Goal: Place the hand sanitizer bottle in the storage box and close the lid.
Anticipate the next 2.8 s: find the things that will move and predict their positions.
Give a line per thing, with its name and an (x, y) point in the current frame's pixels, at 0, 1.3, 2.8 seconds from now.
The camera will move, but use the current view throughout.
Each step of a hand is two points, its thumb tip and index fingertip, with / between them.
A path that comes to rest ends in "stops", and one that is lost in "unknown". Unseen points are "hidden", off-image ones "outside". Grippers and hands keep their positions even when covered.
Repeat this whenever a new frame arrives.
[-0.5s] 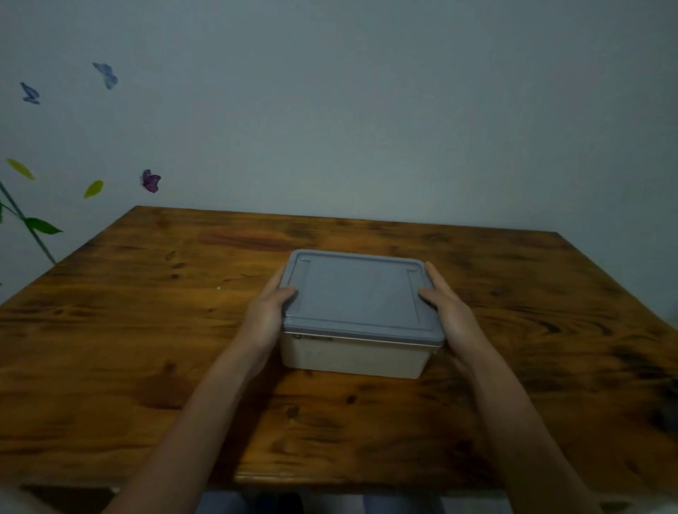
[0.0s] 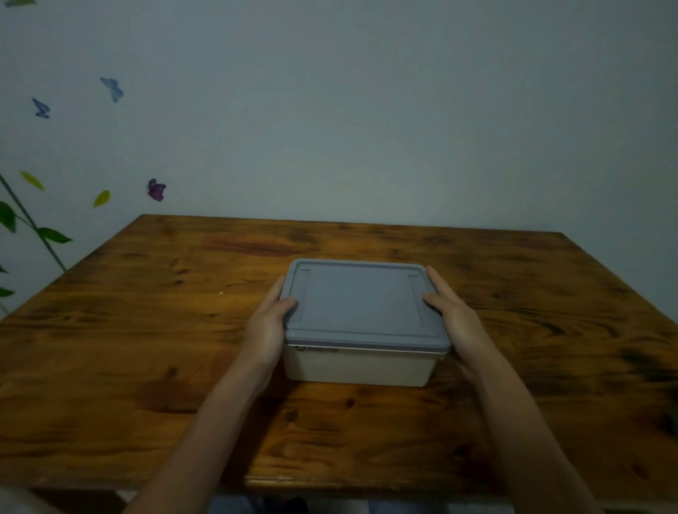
left hand: (293, 296)/(295, 271) (287, 264)/(310, 268) (359, 293)/(344, 262)
right hand: (427, 290)/(428, 265) (439, 269)/(424, 271) (367, 292)/(372, 267)

